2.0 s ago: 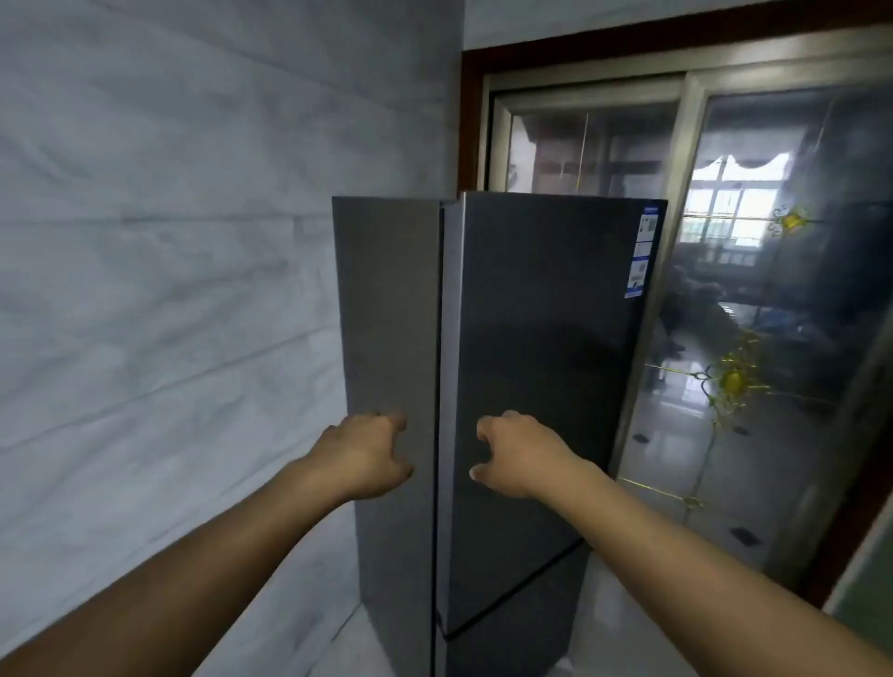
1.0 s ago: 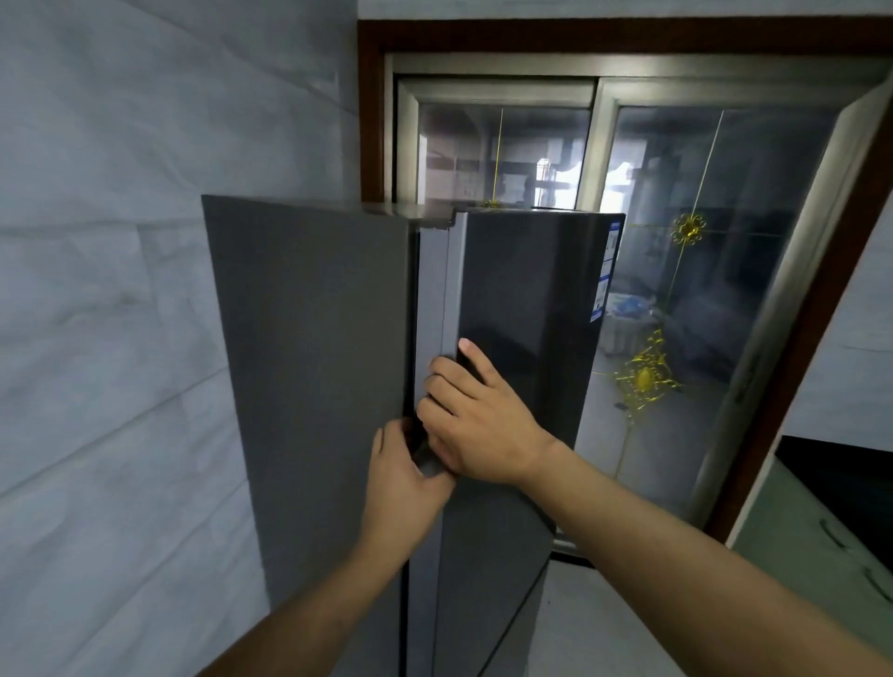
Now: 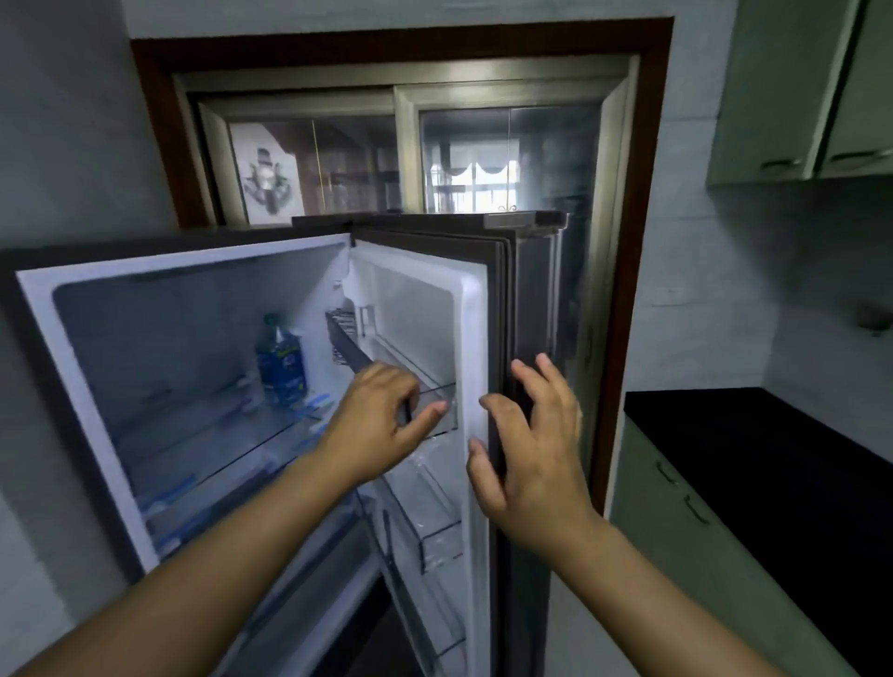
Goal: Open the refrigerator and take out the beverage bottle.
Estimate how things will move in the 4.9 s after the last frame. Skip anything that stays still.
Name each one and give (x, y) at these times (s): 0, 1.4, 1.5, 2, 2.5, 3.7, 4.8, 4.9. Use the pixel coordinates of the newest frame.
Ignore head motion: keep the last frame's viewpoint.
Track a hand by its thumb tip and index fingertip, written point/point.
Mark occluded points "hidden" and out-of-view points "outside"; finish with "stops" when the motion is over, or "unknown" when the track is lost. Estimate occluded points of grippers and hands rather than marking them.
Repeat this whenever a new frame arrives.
dark gray upper refrigerator door: (453, 447) (499, 354) (500, 355) (520, 375) (515, 390) (383, 431) (314, 421) (314, 421)
blue beverage bottle: (280, 364) (281, 359) (281, 358) (296, 342) (324, 370) (34, 485) outside (53, 549)
light blue bottle cap: (272, 320) (272, 323) (271, 323) (274, 293) (312, 310) (19, 358) outside (71, 403)
left hand: (443, 398)/(405, 412) (297, 370)/(273, 359) (297, 373)/(274, 357) (313, 348)/(284, 340) (342, 383)/(315, 374) (88, 534)/(20, 502) outside (17, 642)/(30, 549)
right hand: (476, 443)/(485, 402) (392, 332)/(405, 331) (394, 332)/(408, 329) (392, 330)/(406, 328) (470, 355)/(484, 339) (267, 423)/(263, 358) (90, 538)/(126, 480) (163, 564)/(181, 559)

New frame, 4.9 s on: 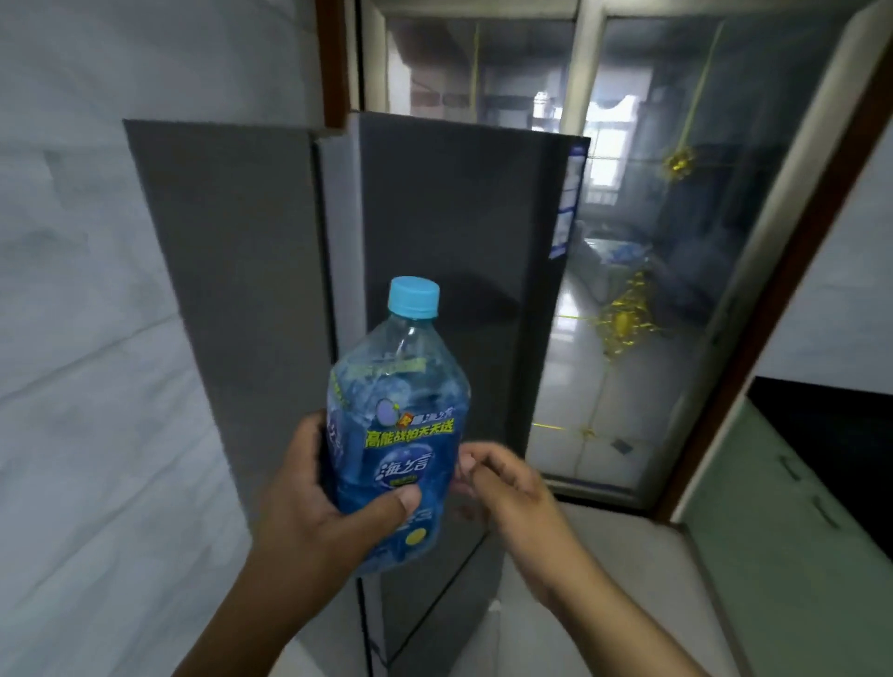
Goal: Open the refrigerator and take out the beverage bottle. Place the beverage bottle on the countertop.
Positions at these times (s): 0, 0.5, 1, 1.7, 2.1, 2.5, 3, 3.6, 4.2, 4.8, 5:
blue beverage bottle: (399, 433) outside outside hidden hidden hidden hidden hidden hidden hidden hidden
light blue bottle cap: (413, 296) outside outside hidden hidden hidden hidden hidden hidden hidden hidden
left hand: (415, 512)/(379, 428) outside outside unknown
right hand: (458, 464)/(447, 460) outside outside unknown

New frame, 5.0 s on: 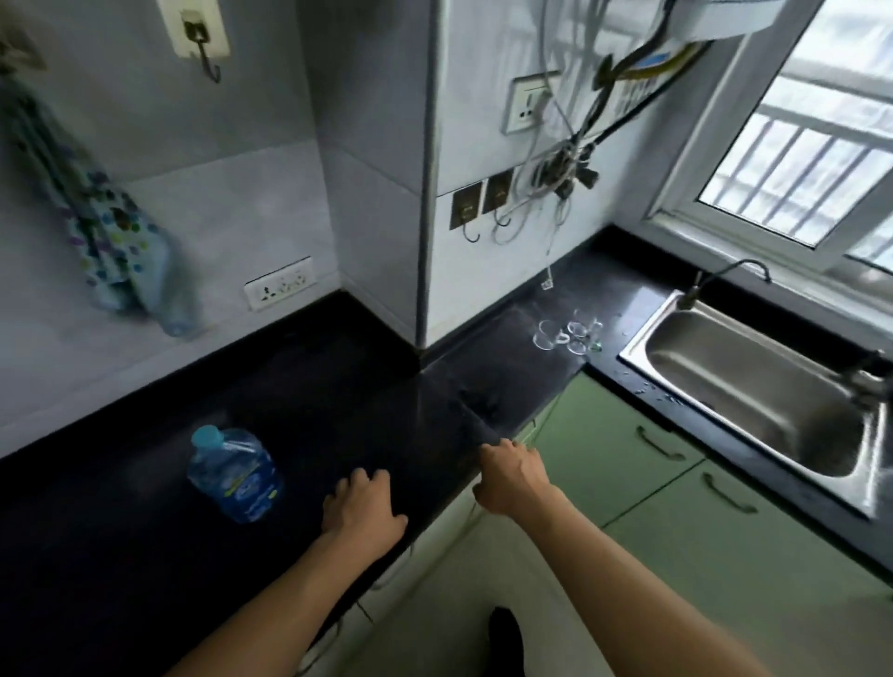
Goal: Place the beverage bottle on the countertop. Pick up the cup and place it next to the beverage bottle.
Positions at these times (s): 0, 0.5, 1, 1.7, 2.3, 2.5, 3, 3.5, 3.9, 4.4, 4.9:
small clear glass cup: (579, 343) (579, 343) (579, 343) (579, 343) (585, 343) (584, 346) (531, 345) (398, 423) (292, 503) (286, 521) (290, 521)
left hand: (409, 511)/(384, 484) (567, 431)/(541, 411) (579, 374)/(558, 359) (574, 378)/(551, 357) (568, 388)/(544, 362) (567, 379)/(544, 363) (520, 347)/(532, 353) (386, 430)/(395, 424) (271, 523)/(279, 511) (265, 546)/(276, 532) (252, 505)/(189, 496)
right hand: (481, 478)/(486, 460) (632, 421)/(630, 410) (632, 366)/(636, 366) (604, 340)/(614, 341) (609, 345)/(612, 349) (609, 349)/(610, 352) (560, 354)/(572, 351) (431, 429)/(438, 430) (319, 507)/(330, 504) (309, 520)/(315, 518) (308, 498)/(313, 495)

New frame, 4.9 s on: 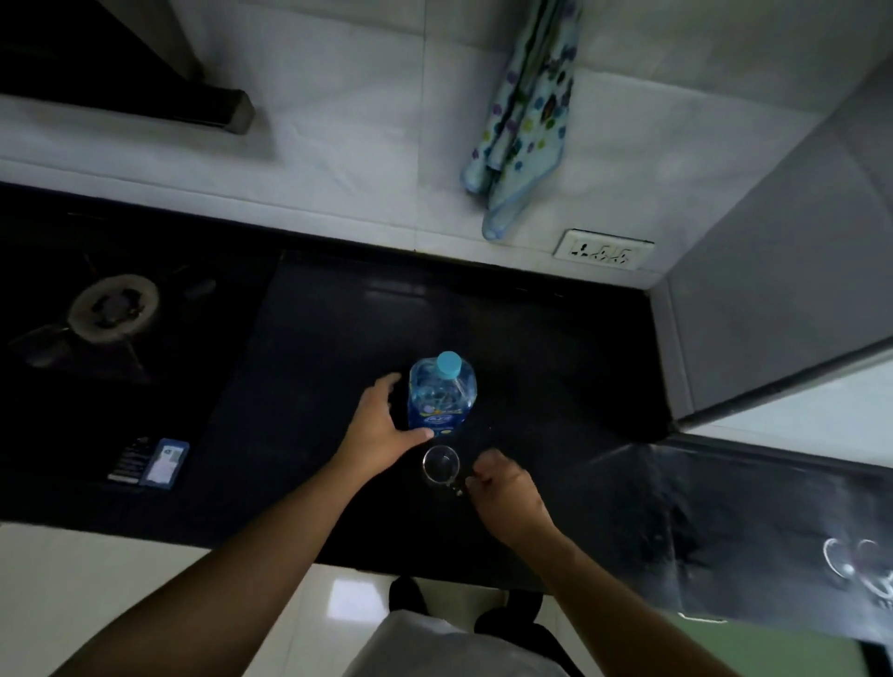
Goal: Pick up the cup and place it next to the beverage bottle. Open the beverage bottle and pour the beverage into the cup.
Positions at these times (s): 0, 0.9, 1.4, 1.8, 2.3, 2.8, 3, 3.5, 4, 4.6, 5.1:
blue beverage bottle: (441, 394) (430, 413) (455, 385) (449, 457) (442, 456) (449, 450) (438, 450) (373, 462) (377, 484) (371, 496) (376, 492)
light blue bottle cap: (448, 364) hidden hidden hidden (539, 354) (541, 379) (542, 388) (547, 408) (562, 522) (571, 522) (578, 521)
left hand: (431, 437)/(399, 380) (434, 451)/(425, 390) (451, 442)/(430, 378) (447, 501)/(459, 426) (439, 501)/(446, 414) (439, 503)/(445, 415) (427, 504)/(429, 417) (360, 518)/(366, 444) (362, 534)/(354, 459) (363, 538)/(347, 468) (364, 536)/(347, 465)
right hand: (472, 477)/(477, 477) (484, 293)/(510, 342) (533, 312)/(537, 348) (542, 307)/(553, 350) (535, 369)/(521, 340) (528, 366)/(556, 401) (514, 373)/(537, 397) (540, 408)/(550, 414) (565, 530)/(568, 505) (545, 544)/(568, 511) (545, 537)/(568, 496)

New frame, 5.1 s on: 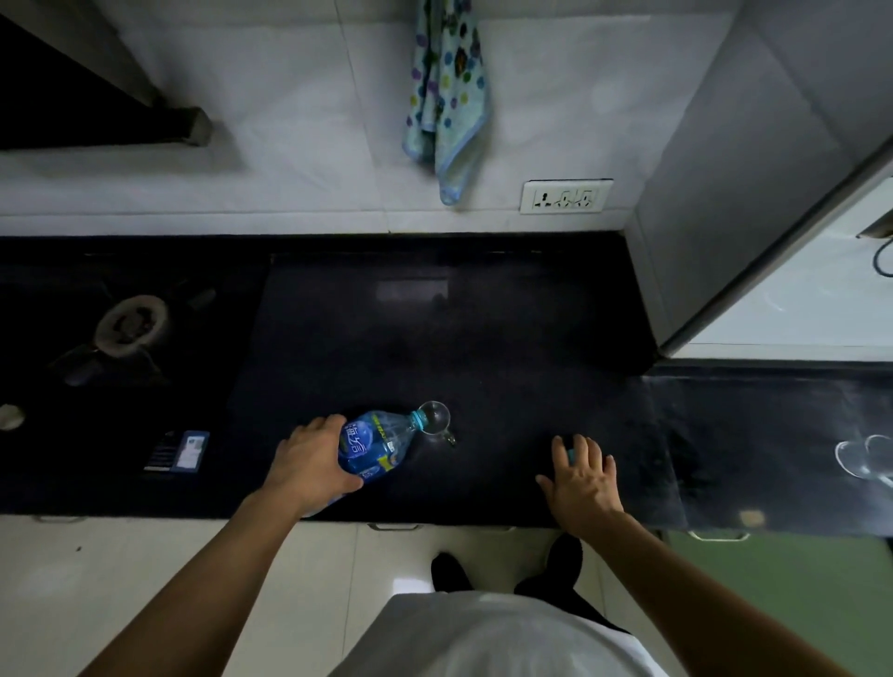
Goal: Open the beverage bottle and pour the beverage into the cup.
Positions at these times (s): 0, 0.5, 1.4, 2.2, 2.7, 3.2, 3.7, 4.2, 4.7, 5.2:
blue beverage bottle: (371, 447) (372, 449) (371, 452) (367, 457) (370, 458) (384, 442) (418, 427) (442, 400) (462, 387) (475, 366)
light blue bottle cap: (571, 455) (571, 455) (571, 455) (571, 455) (571, 455) (545, 451) (462, 363) (493, 345) (522, 327) (546, 333)
left hand: (363, 484)/(343, 426) (367, 481)/(347, 426) (375, 480)/(348, 430) (380, 476)/(350, 436) (386, 474)/(355, 442) (391, 472)/(368, 431) (421, 470)/(399, 412) (443, 447)/(425, 386) (458, 434)/(441, 364) (462, 415)/(451, 344)
right hand: (540, 472)/(560, 433) (538, 471)/(560, 433) (540, 471)/(560, 432) (539, 471)/(561, 433) (539, 472)/(559, 434) (544, 451)/(544, 441) (462, 368)/(454, 352) (479, 316)/(498, 344) (508, 331)/(513, 341) (531, 306)/(536, 341)

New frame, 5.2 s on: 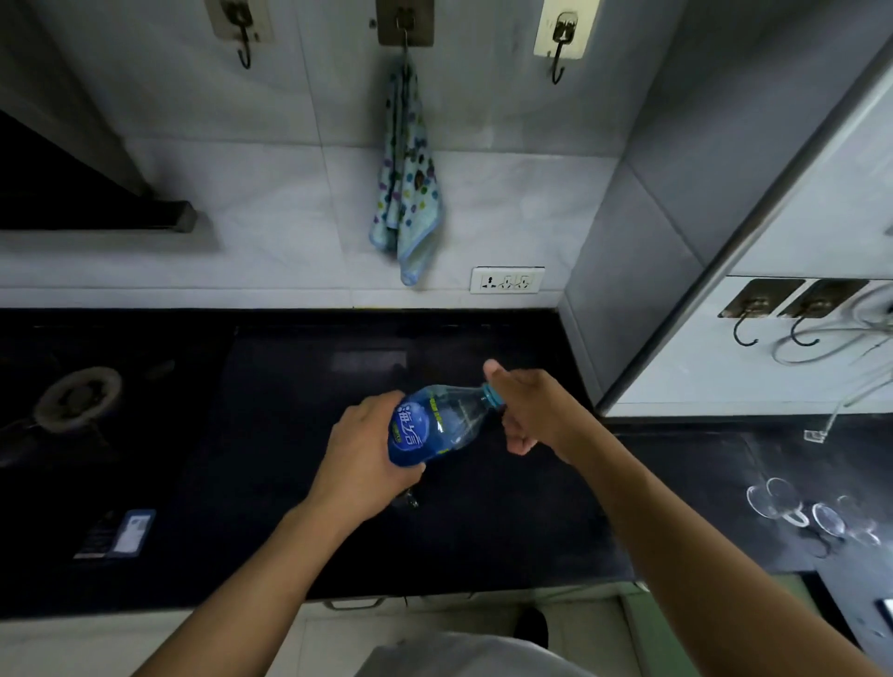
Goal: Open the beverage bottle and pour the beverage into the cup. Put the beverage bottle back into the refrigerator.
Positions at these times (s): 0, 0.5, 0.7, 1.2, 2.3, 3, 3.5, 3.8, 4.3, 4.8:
blue beverage bottle: (435, 424) (450, 439) (448, 468) (473, 458) outside hidden hidden hidden hidden hidden
light blue bottle cap: (495, 394) (522, 390) hidden hidden outside hidden hidden hidden hidden hidden
left hand: (425, 471)/(414, 405) (445, 485)/(439, 421) (447, 498)/(446, 440) (461, 500)/(457, 435) outside unknown
right hand: (481, 371)/(487, 401) (504, 369)/(517, 395) (514, 363)/(533, 405) (537, 395)/(563, 435) outside unknown

